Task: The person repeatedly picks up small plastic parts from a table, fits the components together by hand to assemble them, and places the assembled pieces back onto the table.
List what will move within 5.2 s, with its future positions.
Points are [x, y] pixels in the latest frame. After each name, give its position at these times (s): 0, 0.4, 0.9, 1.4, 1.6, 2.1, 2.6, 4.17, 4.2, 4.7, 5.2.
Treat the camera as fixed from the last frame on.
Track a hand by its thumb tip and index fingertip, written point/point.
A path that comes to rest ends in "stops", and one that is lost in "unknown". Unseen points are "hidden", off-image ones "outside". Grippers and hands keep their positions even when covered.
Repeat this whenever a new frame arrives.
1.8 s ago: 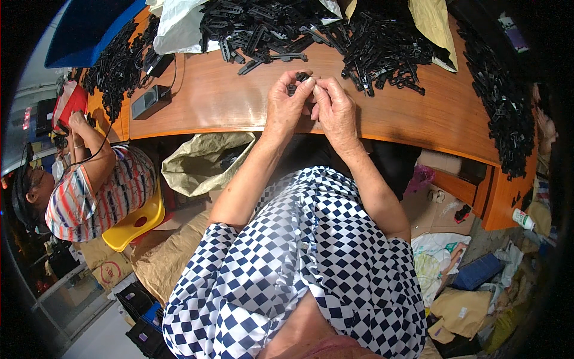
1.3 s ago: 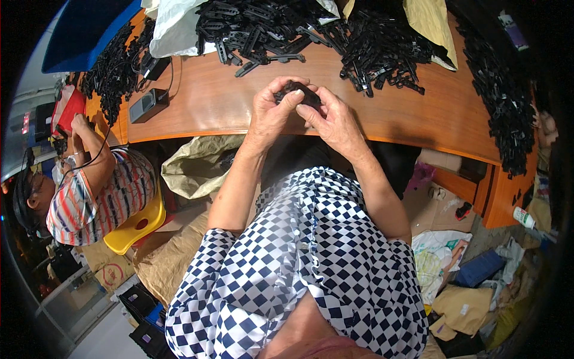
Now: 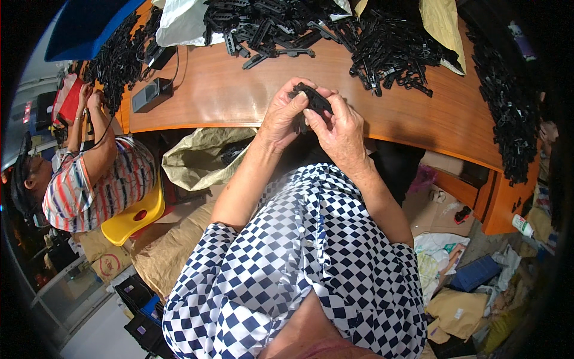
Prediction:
black plastic clip assembly: [313, 98] [319, 101] [197, 138] hidden hidden hidden hidden hidden hidden hidden hidden
black plastic slotted housing: [297, 52] [297, 52] [297, 52] [297, 52] [309, 56] [341, 68] [344, 64] [331, 81] [332, 82] hidden hidden
thin black plastic lever: [375, 84] [375, 84] [375, 77] [376, 69] [376, 66] [365, 65] [355, 73] hidden hidden hidden hidden
left hand: [303, 96]/[310, 87] [308, 100]/[317, 89] [206, 137]/[205, 134] [286, 61]/[289, 50] [294, 52]/[296, 46] [339, 68]/[334, 57] [347, 72]/[348, 58] [325, 80]/[334, 70] [326, 80]/[335, 70] [308, 45]/[307, 42] [298, 41]/[297, 33]
right hand: [308, 111]/[320, 93] [319, 111]/[325, 98] [351, 101]/[356, 94] [369, 79]/[373, 75] [371, 66]/[379, 65] [375, 55]/[375, 49] [353, 76]/[358, 73] [327, 92]/[338, 85] [328, 92]/[339, 85] [392, 99]/[397, 90] [424, 85]/[426, 73]

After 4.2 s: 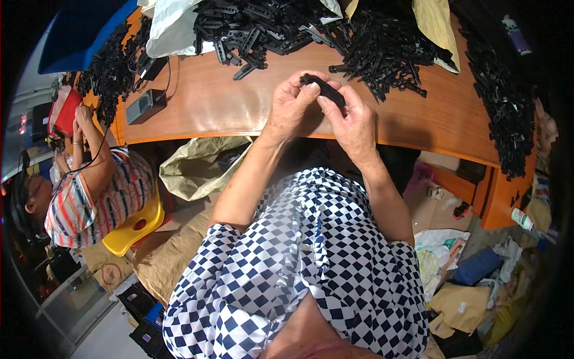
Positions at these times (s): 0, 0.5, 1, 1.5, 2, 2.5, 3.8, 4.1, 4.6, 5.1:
black plastic slotted housing: hidden [290, 48] [285, 39] [307, 87] [309, 94] [320, 81] [293, 74] hidden hidden hidden
thin black plastic lever: [414, 87] [414, 87] [415, 79] [334, 82] [329, 87] hidden hidden hidden hidden hidden
black plastic slotted housing: hidden hidden hidden [316, 41] [316, 41] [316, 41] [316, 41] [313, 29] [311, 68] [322, 67]
left hand: [317, 88]/[326, 76] [298, 51]/[297, 47] [289, 46]/[287, 38] [314, 67]/[326, 67] [316, 72]/[326, 86] [330, 78]/[333, 68] [303, 59]/[304, 57] [309, 41]/[314, 32] [324, 55]/[323, 57] [323, 60]/[329, 60]
right hand: [320, 99]/[331, 90] [385, 101]/[389, 92] [416, 85]/[418, 74] [339, 90]/[341, 79] [344, 98]/[339, 91] [342, 93]/[342, 86] [337, 84]/[343, 70] [347, 69]/[341, 60] [345, 71]/[342, 58] [342, 75]/[338, 65]

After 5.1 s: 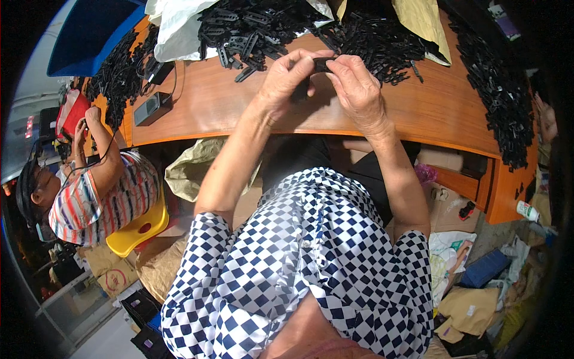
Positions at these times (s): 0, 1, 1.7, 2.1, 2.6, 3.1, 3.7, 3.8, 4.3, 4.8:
black plastic slotted housing: [316, 66] [295, 72] [280, 88] [198, 159] hidden hidden hidden hidden hidden hidden
black plastic slotted housing: [245, 74] [245, 74] [245, 74] [245, 74] [265, 70] [288, 67] [345, 70] [344, 73] [331, 64] [324, 64]
left hand: [316, 59]/[323, 60] [294, 74]/[288, 57] [273, 84]/[270, 70] [203, 164]/[200, 153] [245, 76]/[240, 71] [291, 73]/[286, 60] [336, 69]/[342, 60] [341, 73]/[342, 64] [335, 73]/[334, 62] [333, 63]/[332, 66]
right hand: [335, 73]/[331, 63] [297, 92]/[310, 76] [286, 107]/[297, 95] [373, 85]/[380, 79] [370, 78]/[375, 77] [374, 59]/[366, 47] [359, 56]/[358, 47] [353, 61]/[352, 53] [345, 80]/[344, 74] [347, 85]/[343, 81]

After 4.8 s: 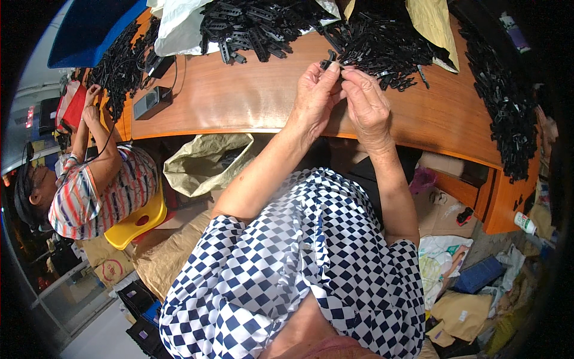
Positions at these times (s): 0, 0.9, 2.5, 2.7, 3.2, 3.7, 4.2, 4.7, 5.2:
black plastic slotted housing: [329, 66] [322, 83] hidden hidden hidden hidden hidden hidden hidden
black plastic slotted housing: hidden hidden [255, 62] [278, 69] [304, 88] [313, 82] [315, 77] [309, 82] [297, 79]
thin black plastic lever: hidden hidden [342, 83] [337, 84] [322, 82] [327, 83] hidden hidden hidden
left hand: [338, 65]/[337, 67] [312, 78]/[321, 70] [255, 54]/[251, 54] [268, 66]/[275, 63] [300, 74]/[308, 78] [298, 66]/[318, 81] [329, 81]/[327, 72] [321, 78]/[324, 80] [303, 76]/[309, 72]
right hand: [351, 88]/[348, 83] [317, 99]/[331, 83] [353, 67]/[348, 62] [350, 79]/[342, 72] [331, 86]/[331, 79] [339, 92]/[338, 85] [333, 89]/[336, 86] [328, 92]/[331, 92] [317, 95]/[316, 85]

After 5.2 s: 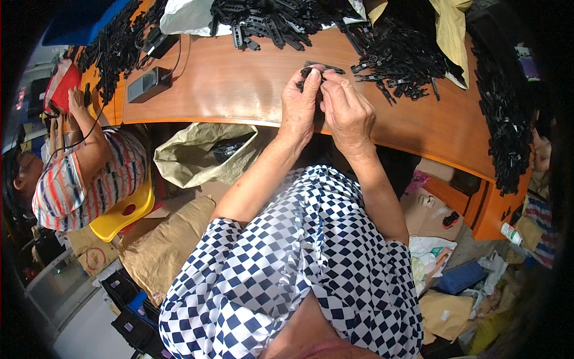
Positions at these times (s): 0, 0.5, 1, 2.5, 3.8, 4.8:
black plastic slotted housing: [309, 74] [309, 82] [314, 94] hidden hidden hidden
black plastic slotted housing: [326, 67] [326, 67] [326, 67] [314, 97] [245, 58] [312, 45]
left hand: [317, 71]/[322, 68] [304, 81]/[311, 71] [303, 89]/[312, 83] [321, 82]/[320, 86] [270, 55]/[269, 38] [311, 54]/[315, 48]
right hand: [328, 92]/[329, 83] [309, 101]/[318, 84] [315, 107]/[322, 95] [330, 95]/[323, 85] [282, 59]/[279, 62] [312, 70]/[316, 66]

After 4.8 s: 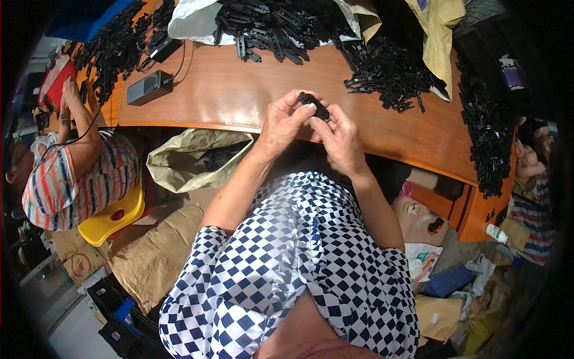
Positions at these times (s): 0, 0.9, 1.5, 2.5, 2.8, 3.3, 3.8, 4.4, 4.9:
black plastic slotted housing: hidden hidden [270, 58] [323, 105] [322, 103] [321, 117] [266, 130] hidden hidden
thin black plastic lever: hidden [356, 91] [374, 115] [334, 114] hidden hidden hidden hidden hidden
thin black plastic lever: hidden hidden hidden [367, 109] [367, 109] [367, 109] [367, 109] [351, 105] [312, 110]
black plastic slotted housing: hidden hidden hidden [235, 55] [235, 55] [235, 55] [235, 55] [235, 55] [240, 67]
left hand: [312, 106]/[317, 98] [292, 47]/[277, 38] [285, 60]/[276, 52] [337, 110]/[333, 108] [328, 107]/[325, 101] [318, 115]/[323, 107] [271, 128]/[273, 121] [230, 74]/[220, 62] [236, 68]/[233, 56]
right hand: [311, 121]/[316, 112] [352, 93]/[362, 88] [374, 111]/[375, 102] [334, 120]/[334, 114] [330, 120]/[336, 114] [315, 128]/[326, 126] [312, 146]/[320, 134] [362, 103]/[358, 93] [312, 105]/[304, 97]

